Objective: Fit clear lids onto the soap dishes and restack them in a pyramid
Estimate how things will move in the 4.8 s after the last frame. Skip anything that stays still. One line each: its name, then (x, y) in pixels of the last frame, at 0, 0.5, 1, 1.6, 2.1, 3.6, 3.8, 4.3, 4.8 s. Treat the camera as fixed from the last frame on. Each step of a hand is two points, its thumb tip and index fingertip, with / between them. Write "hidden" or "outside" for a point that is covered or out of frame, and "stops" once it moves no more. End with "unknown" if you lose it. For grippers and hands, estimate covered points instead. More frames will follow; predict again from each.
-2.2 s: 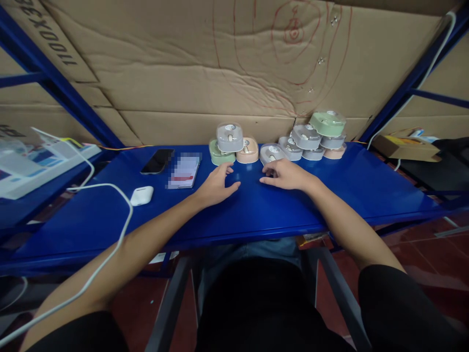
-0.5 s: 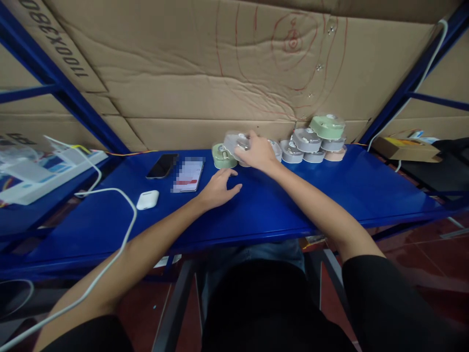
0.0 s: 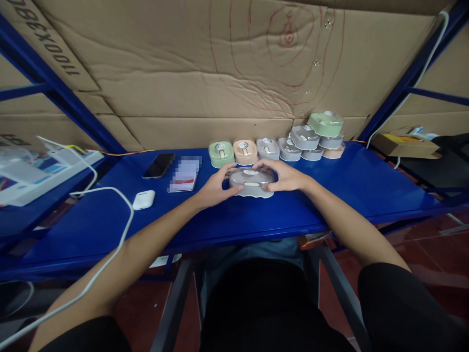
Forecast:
gray soap dish tray: (251, 184) (251, 187) (253, 185) (237, 168) (231, 169) (253, 185) stops
clear soap dish lid: (251, 177) (251, 181) (275, 154) (275, 157) (274, 162) (277, 156) (275, 156) (253, 180) (251, 181)
left hand: (240, 189)/(240, 165) (248, 203)/(244, 168) (246, 199)/(249, 189) (234, 174)/(231, 174) (232, 172)/(226, 175) (249, 195)/(249, 186) (250, 199)/(246, 177) (250, 203)/(241, 165) (248, 201)/(243, 169)
right hand: (263, 188)/(252, 171) (255, 198)/(245, 170) (272, 166)/(272, 152) (272, 166)/(273, 157) (271, 174)/(272, 162) (272, 167)/(275, 155) (270, 168)/(270, 154) (258, 198)/(248, 170) (256, 200)/(244, 173)

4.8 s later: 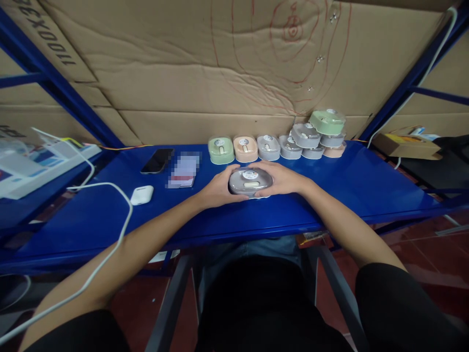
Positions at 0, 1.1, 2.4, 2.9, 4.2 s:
gray soap dish tray: (251, 183) (249, 185) (279, 133) (276, 134) (283, 136)
clear soap dish lid: (251, 178) (249, 181) (281, 128) (278, 129) (282, 130)
left hand: (247, 198)/(242, 167) (244, 203)/(242, 177) (235, 176)/(231, 162) (237, 179)/(236, 169) (230, 172)/(223, 155)
right hand: (255, 197)/(244, 170) (254, 202)/(243, 175) (272, 144)/(290, 122) (267, 134)/(285, 128) (255, 154)/(258, 141)

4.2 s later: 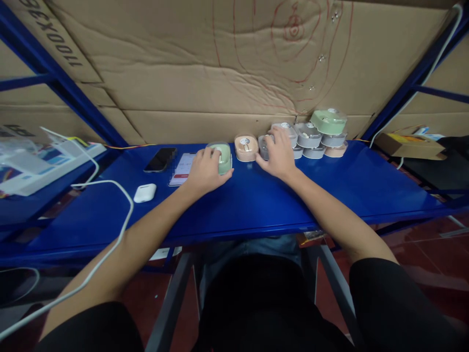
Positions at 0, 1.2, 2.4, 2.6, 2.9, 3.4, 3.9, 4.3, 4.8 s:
green soap dish tray: (221, 158) (258, 193) (254, 180) (251, 173) (235, 162) (236, 167) (248, 171) (254, 180) (253, 180)
clear soap dish lid: (219, 150) (258, 185) (275, 144) (275, 145) (274, 152) (272, 163) (278, 158) stops
cream soap dish base: hidden (262, 207) (253, 185) (253, 185) (253, 185) (253, 185) (253, 185) (253, 185) (255, 193)
left hand: (231, 171)/(224, 155) (250, 207)/(251, 163) (249, 195)/(253, 183) (246, 185)/(247, 175) (236, 170)/(232, 167) (237, 173)/(232, 172) (242, 181)/(241, 175) (248, 195)/(252, 178) (249, 195)/(246, 168)
right hand: (256, 154)/(259, 141) (248, 181)/(245, 166) (269, 156)/(274, 139) (268, 157)/(274, 140) (268, 163)/(272, 149) (268, 174)/(269, 160) (271, 168)/(275, 158) stops

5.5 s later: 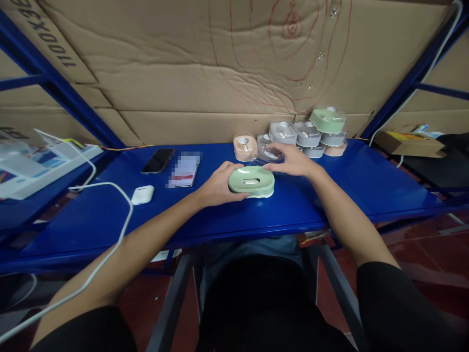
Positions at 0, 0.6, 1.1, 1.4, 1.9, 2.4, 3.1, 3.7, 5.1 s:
green soap dish tray: (251, 180) (251, 180) (252, 181) (253, 183) (252, 181) (250, 181) (247, 178) (297, 111) (299, 119)
clear soap dish lid: (267, 154) (264, 157) (277, 168) (278, 168) (252, 176) (250, 176) (246, 171) (298, 105) (300, 111)
left hand: (248, 196)/(246, 169) (247, 195)/(245, 169) (247, 198)/(247, 170) (249, 200)/(249, 174) (249, 198)/(242, 160) (250, 196)/(247, 170) (242, 188)/(243, 160) (232, 169)/(229, 153) (235, 175)/(235, 168)
right hand: (263, 169)/(262, 152) (261, 165)/(260, 156) (265, 147)/(263, 160) (263, 152)/(262, 158) (252, 193)/(245, 168) (255, 199)/(241, 168) (254, 193)/(241, 164) (286, 126)/(303, 101) (290, 119)/(313, 107)

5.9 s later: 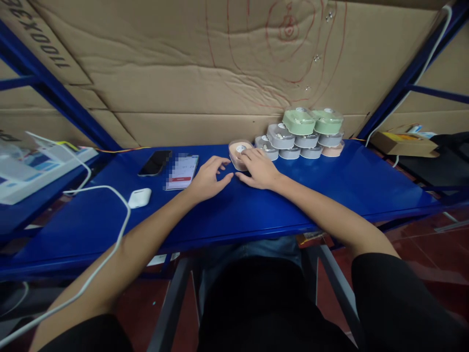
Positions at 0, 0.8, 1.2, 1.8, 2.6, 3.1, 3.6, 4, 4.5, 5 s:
peach soap dish tray: (240, 156) (239, 174) (244, 181) (249, 181) (231, 163) (231, 165) (237, 167) (246, 180) stops
clear soap dish lid: (240, 151) (242, 169) (244, 177) (280, 140) (270, 156) (270, 164) (271, 163) stops
left hand: (230, 174)/(231, 164) (235, 183)/(229, 160) (240, 197)/(238, 160) (242, 193)/(247, 184) (230, 170)/(228, 169) (231, 173)/(228, 172) (234, 177)/(231, 173) (244, 197)/(238, 186) (247, 196)/(240, 185) (249, 196)/(243, 184)
right hand: (236, 173)/(237, 159) (238, 185)/(242, 160) (246, 192)/(237, 166) (270, 152)/(276, 135) (266, 169)/(267, 157) (267, 175)/(266, 162) stops

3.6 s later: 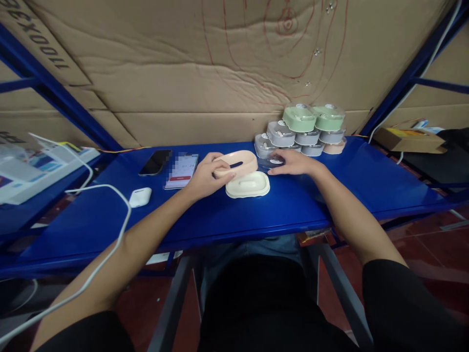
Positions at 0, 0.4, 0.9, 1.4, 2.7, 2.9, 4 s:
peach soap dish tray: (237, 165) (246, 179) (248, 179) (249, 179) (249, 183) (249, 183) (245, 183)
clear soap dish lid: (271, 161) (272, 160) (273, 160) (274, 159) (260, 162) (256, 168) (247, 179)
cream soap dish base: (248, 186) (248, 186) (254, 194) (254, 194) (252, 195) (253, 195) hidden
left hand: (234, 176)/(230, 172) (244, 196)/(238, 185) (247, 194)/(240, 184) (249, 195)/(243, 183) (246, 199)/(241, 161) (247, 202)/(239, 158) (248, 198)/(243, 167)
right hand: (268, 174)/(267, 161) (268, 172)/(269, 160) (269, 172)/(268, 160) (268, 172)/(268, 160) (261, 176)/(258, 159) (258, 182)/(253, 162) (248, 197)/(237, 173)

